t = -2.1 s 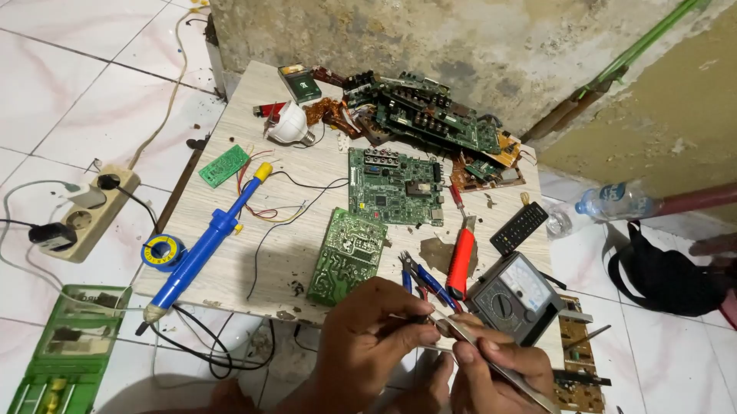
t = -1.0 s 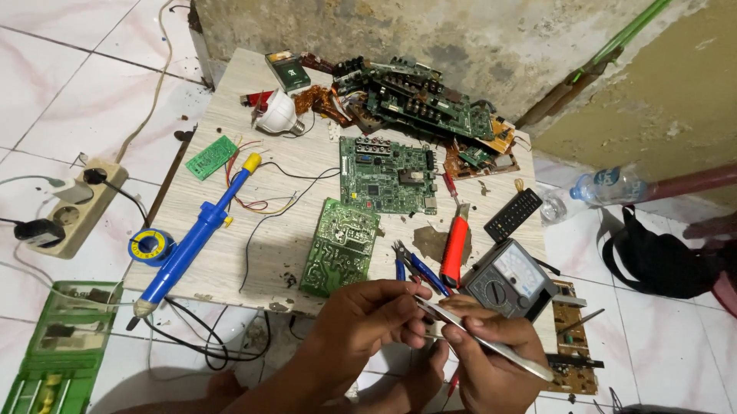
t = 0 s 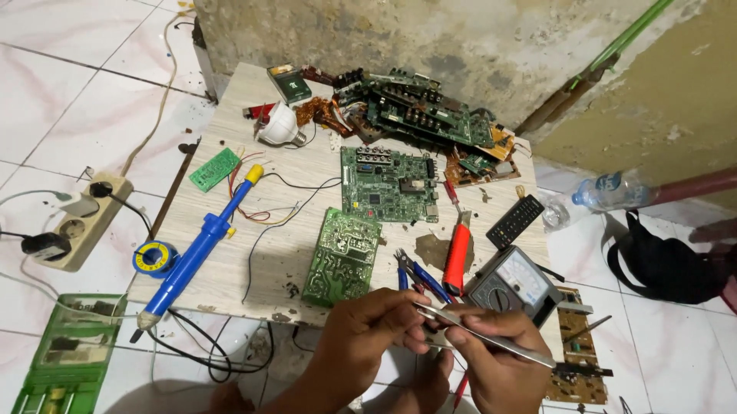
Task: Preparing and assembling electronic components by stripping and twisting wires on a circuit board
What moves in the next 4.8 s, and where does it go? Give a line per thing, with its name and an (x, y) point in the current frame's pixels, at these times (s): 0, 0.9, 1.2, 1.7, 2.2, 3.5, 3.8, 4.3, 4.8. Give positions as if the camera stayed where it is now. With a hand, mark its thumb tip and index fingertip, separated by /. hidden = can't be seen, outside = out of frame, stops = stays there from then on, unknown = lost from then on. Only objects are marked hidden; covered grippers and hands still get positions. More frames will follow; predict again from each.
metal tweezers: (486, 338) (482, 314) (477, 314) (492, 329) (487, 311) hidden hidden hidden hidden
small copper coil component: (413, 306) (417, 313) (418, 312) (405, 290) (417, 306) (426, 309) (421, 308) (423, 314) (422, 314)
left hand: (413, 315)/(427, 307) (405, 311)/(427, 306) (405, 309)/(426, 304) (391, 295)/(408, 287) (408, 308)/(424, 296) (417, 325)/(422, 302) (413, 314)/(424, 299) (415, 321)/(415, 289) (418, 336)/(419, 301)
right hand: (454, 339)/(477, 332) (465, 320)/(470, 309) (469, 324)/(472, 310) (487, 342)/(491, 324) (473, 317)/(480, 305) (433, 327)/(438, 311) (446, 313)/(444, 308) (441, 322)/(441, 314) (454, 323)/(453, 315)

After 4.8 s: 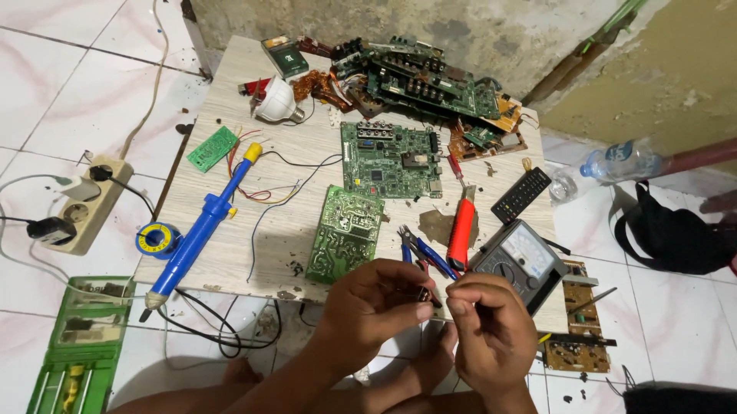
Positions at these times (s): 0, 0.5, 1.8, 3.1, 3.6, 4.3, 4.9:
metal tweezers: hidden hidden hidden (481, 302) (491, 304) (495, 312) (505, 324)
small copper coil component: (424, 294) (426, 297) (423, 297) (432, 307) (429, 303) (434, 304) (436, 304)
left hand: (420, 316)/(420, 281) (423, 317)/(421, 288) (425, 314)/(423, 290) (431, 320)/(426, 297) (432, 320)/(421, 296) (437, 343)/(430, 324) (422, 307)/(427, 302)
right hand: (456, 303)/(456, 295) (442, 303)/(446, 294) (442, 304)/(438, 295) (447, 305)/(448, 303) (456, 306)/(458, 296) (456, 311)/(460, 306) (457, 307)/(462, 303)

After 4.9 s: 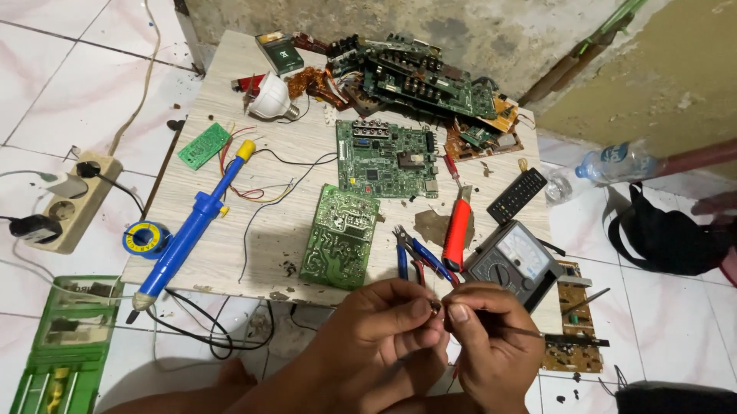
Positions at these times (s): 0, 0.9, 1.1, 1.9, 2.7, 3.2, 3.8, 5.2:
metal tweezers: (504, 328) (557, 348) (525, 352) (518, 351) (513, 351) (508, 354) (502, 360) (503, 360)
small copper coil component: (435, 307) (414, 283) (412, 279) (426, 299) (433, 308) (424, 293) (434, 310) (424, 291)
left hand: (421, 309)/(426, 304) (400, 287)/(405, 285) (399, 286)/(408, 276) (415, 311)/(415, 289) (423, 321)/(424, 290) (412, 301)/(417, 275) (420, 318)/(425, 286) (417, 311)/(416, 271)
right hand: (456, 310)/(461, 306) (524, 312)/(555, 290) (599, 366)/(516, 322) (473, 330)/(513, 323) (461, 331)/(505, 323) (471, 342)/(517, 331) (460, 349)/(502, 335) (462, 342)/(497, 343)

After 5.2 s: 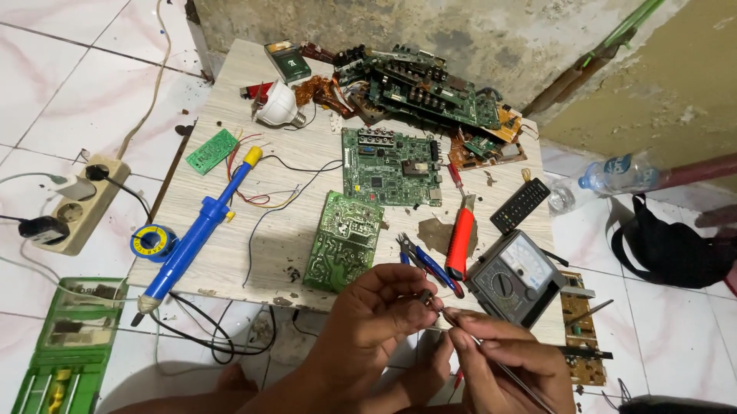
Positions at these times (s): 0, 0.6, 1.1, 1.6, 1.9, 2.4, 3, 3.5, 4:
metal tweezers: (504, 369) (509, 351) (530, 336) (494, 365) (482, 358) (472, 359) (626, 354) hidden hidden
small copper coil component: (426, 299) (425, 303) (420, 297) (416, 295) (416, 302) (415, 306) (413, 290) (434, 319) (441, 327)
left hand: (419, 319)/(418, 279) (423, 321)/(418, 286) (419, 317)/(412, 280) (420, 309)/(407, 279) (427, 316)/(412, 282) (426, 316)/(411, 291) (416, 311)/(411, 285) (427, 342)/(423, 317) (437, 343)/(425, 327)
right hand: (464, 351)/(498, 351) (463, 334)/(492, 341) (490, 326)/(519, 322) (490, 379)/(531, 383) (461, 358)/(488, 360) (445, 352)/(471, 357) (652, 331)/(619, 323) (449, 329)/(455, 310) (449, 330)/(450, 328)

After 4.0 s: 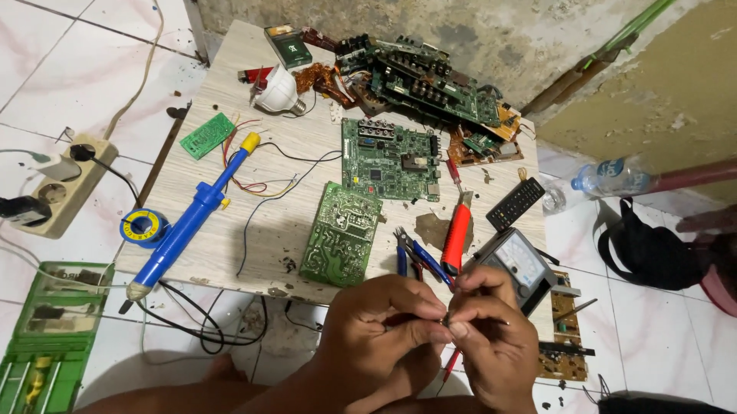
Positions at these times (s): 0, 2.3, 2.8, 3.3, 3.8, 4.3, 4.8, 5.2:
left hand: (441, 339)/(431, 322) (289, 325)/(323, 302) (258, 208)/(269, 207) (253, 256)/(270, 249) (331, 312)/(346, 296) (325, 334)/(342, 320) outside outside/(277, 395)

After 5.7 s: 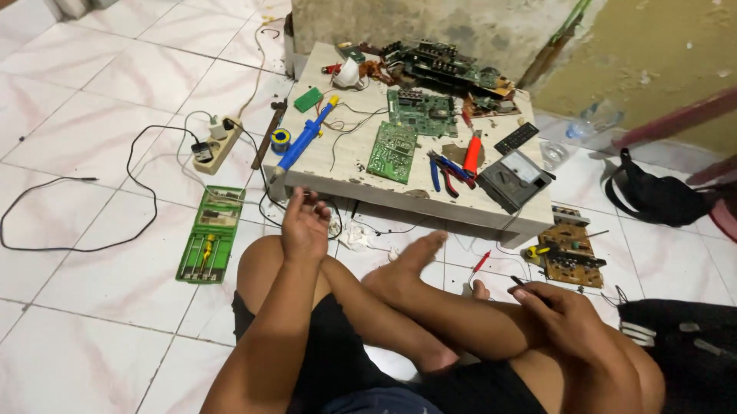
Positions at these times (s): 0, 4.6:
left hand: (296, 195)/(304, 191) (349, 195)/(355, 188)

